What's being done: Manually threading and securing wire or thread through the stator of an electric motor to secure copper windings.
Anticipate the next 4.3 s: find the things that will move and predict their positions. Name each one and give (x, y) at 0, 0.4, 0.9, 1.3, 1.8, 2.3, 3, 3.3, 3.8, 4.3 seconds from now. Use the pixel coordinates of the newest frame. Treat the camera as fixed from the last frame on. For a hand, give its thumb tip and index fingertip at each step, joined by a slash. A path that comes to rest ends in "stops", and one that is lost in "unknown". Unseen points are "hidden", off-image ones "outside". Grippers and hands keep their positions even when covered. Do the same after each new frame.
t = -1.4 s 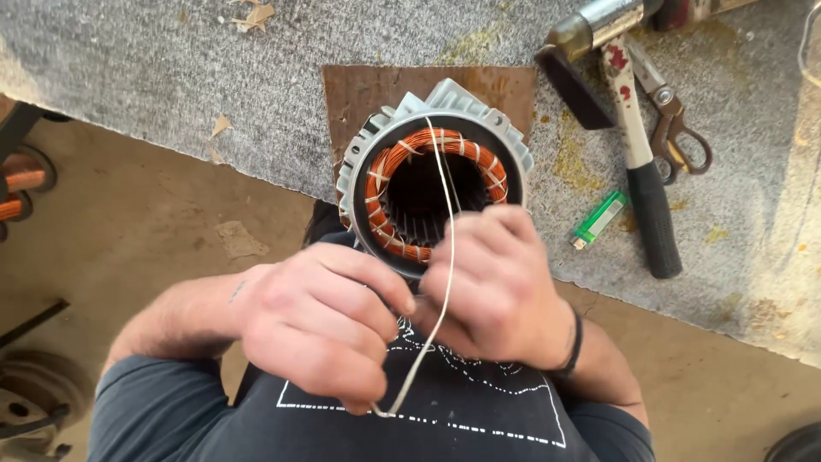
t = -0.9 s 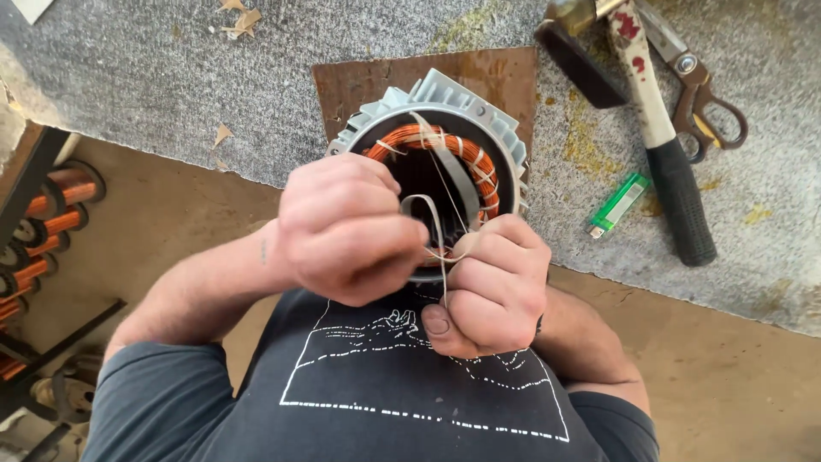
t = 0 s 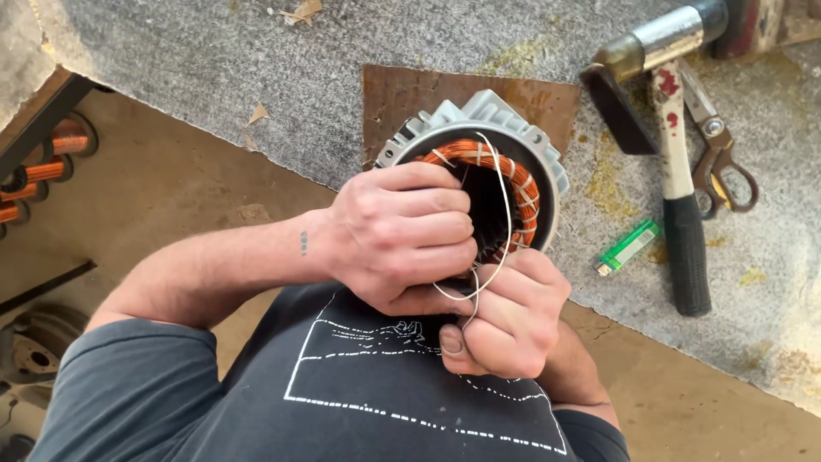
motor stator with copper windings: (470, 193) (461, 186) (463, 191) (470, 184) (463, 182) (483, 194) (461, 226) (461, 226) (461, 226) (453, 229)
white lacing cord: (494, 272) (453, 271) (455, 268) (443, 262) (445, 268) (333, 274) (442, 174) (443, 183) (469, 263) (446, 239)
left hand: (474, 303)/(461, 247) (481, 318)/(490, 230) (495, 306)/(474, 234) (495, 299)/(471, 235) (491, 275)/(477, 234) (445, 236)/(446, 217) (434, 124)/(414, 128) (428, 125)/(407, 128) (428, 114)/(406, 128) (405, 112)/(397, 139)
right hand: (441, 309)/(484, 322) (471, 320)/(498, 323) (476, 322)/(503, 316) (476, 306)/(513, 311) (484, 329)/(507, 321) (346, 324)/(422, 312) (456, 209)/(459, 190) (456, 228)/(457, 219) (486, 361)/(512, 339) (464, 195)/(478, 174)

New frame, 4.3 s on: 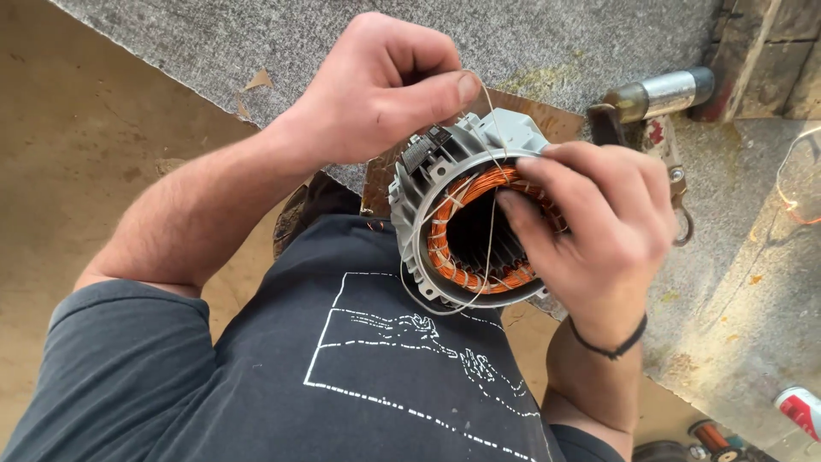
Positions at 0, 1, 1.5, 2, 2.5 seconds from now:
white lacing cord: (491, 225) (495, 222) (493, 239) (494, 218) (491, 265)
left hand: (471, 87)/(447, 114) (451, 163)/(463, 144) (456, 167)/(469, 146) (471, 164)/(476, 145) (471, 174)/(482, 150)
right hand: (516, 183)/(544, 163) (500, 173)/(507, 160) (496, 177)/(509, 165) (504, 266)/(476, 240) (492, 333)/(502, 329)

